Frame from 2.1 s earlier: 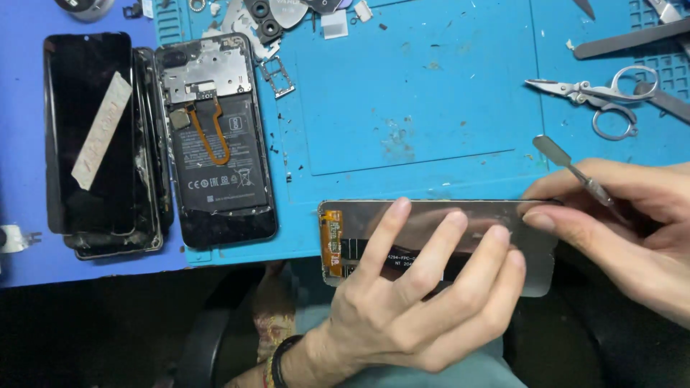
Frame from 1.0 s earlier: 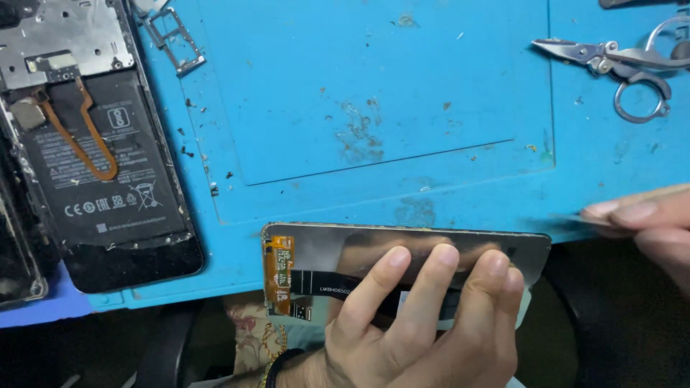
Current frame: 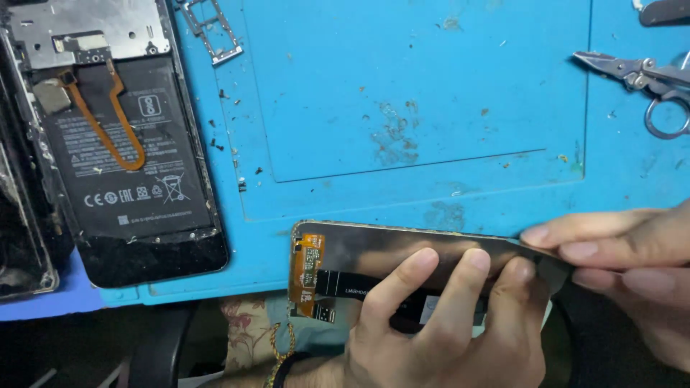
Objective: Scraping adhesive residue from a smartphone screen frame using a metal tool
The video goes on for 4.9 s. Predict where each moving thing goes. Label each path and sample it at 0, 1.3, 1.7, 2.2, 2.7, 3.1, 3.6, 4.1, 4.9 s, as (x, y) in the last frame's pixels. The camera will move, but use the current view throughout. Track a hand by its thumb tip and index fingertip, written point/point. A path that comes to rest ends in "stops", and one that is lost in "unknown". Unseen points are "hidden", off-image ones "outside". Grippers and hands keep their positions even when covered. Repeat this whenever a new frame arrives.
metal scalpel scraping tool: (598, 268) (632, 243) (633, 246) (611, 259) (573, 247) (615, 250) (646, 248) (641, 250) (611, 247)
left hand: (548, 280)/(525, 273) (541, 300)/(537, 290) (547, 308)/(539, 296) (532, 323)/(531, 296) (523, 337)/(520, 312) (526, 317)/(530, 292) (521, 332)/(535, 288) (518, 338)/(533, 289) (492, 363)/(523, 291)
right hand: (618, 271)/(573, 255) (584, 257)/(560, 238) (646, 251)/(611, 242) (580, 250)/(561, 239) (582, 249)/(548, 240) (603, 249)/(568, 238) (659, 252)/(603, 239) (640, 255)/(595, 238) (616, 246)/(572, 228)

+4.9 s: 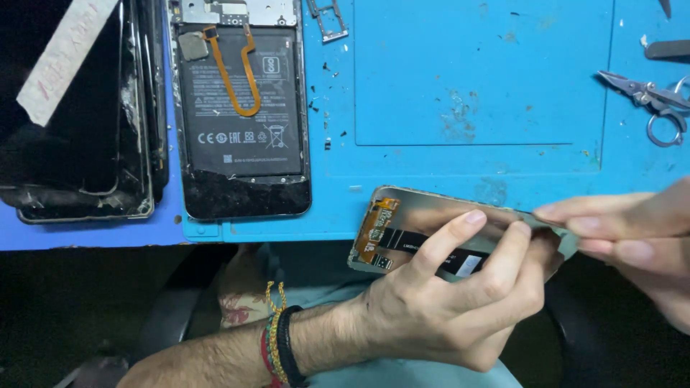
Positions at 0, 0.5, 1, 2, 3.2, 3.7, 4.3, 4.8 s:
metal scalpel scraping tool: (604, 241) (602, 242) (588, 239) (563, 230) (601, 240) (586, 233) (587, 243) (592, 242)
right hand: (609, 239)/(570, 226) (610, 248)/(565, 223) (600, 248)/(556, 225) (561, 231)/(535, 221) (606, 248)/(566, 226) (585, 234)/(545, 220) (587, 256)/(551, 222) (579, 245)/(543, 211)

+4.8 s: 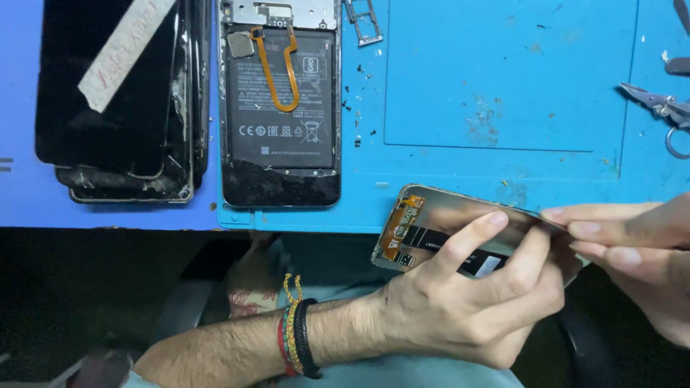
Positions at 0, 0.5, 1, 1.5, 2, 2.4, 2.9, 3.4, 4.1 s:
metal scalpel scraping tool: (606, 247) (599, 242) (596, 231) (577, 225) (568, 222) (593, 238) (653, 238) (611, 237) (590, 227)
left hand: (538, 298)/(565, 256) (538, 298)/(558, 263) (537, 294)/(559, 253) (537, 295)/(559, 255) (537, 292)/(553, 262) (537, 294)/(555, 262) (538, 297)/(556, 266) (533, 298)/(553, 266) (530, 294)/(550, 263)
right hand: (594, 249)/(558, 215) (598, 253)/(556, 231) (587, 229)/(553, 219) (561, 224)/(537, 212) (569, 224)/(541, 213) (579, 236)/(539, 214) (634, 249)/(611, 204) (608, 242)/(565, 222) (565, 231)/(541, 218)

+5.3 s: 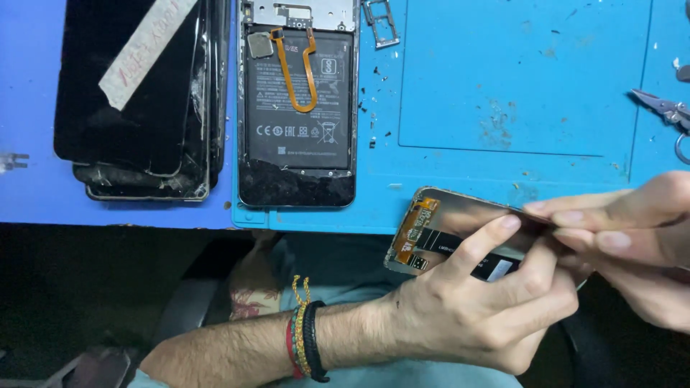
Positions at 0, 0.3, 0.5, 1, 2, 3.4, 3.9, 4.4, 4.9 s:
metal scalpel scraping tool: (595, 235) (601, 238) (585, 231) (588, 230) (594, 234) (590, 256) (604, 231) (577, 243) (566, 240)
left hand: (547, 303)/(565, 268) (545, 303)/(566, 268) (542, 302)/(560, 271) (544, 304)/(564, 271) (545, 306)/(571, 264) (509, 302)/(524, 263) (503, 293)/(526, 259) (508, 302)/(527, 259) (505, 306)/(527, 263)
right hand: (578, 241)/(556, 223) (573, 236)/(544, 221) (568, 234)/(550, 219) (604, 267)/(591, 231) (577, 233)/(540, 222) (562, 254)/(537, 236) (541, 228)/(517, 223) (566, 240)/(533, 234) (546, 229)/(525, 230)

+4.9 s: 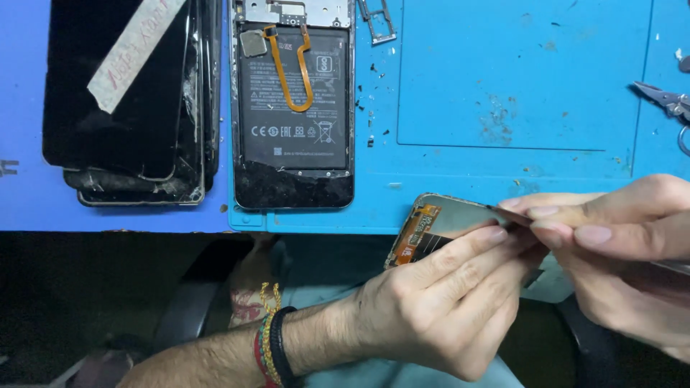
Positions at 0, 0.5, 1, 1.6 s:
metal scalpel scraping tool: (577, 235) (572, 231) (602, 241) (591, 237)
right hand: (556, 224)/(534, 225) (541, 219)/(524, 221) (609, 246)/(559, 233) (550, 224)/(522, 219)

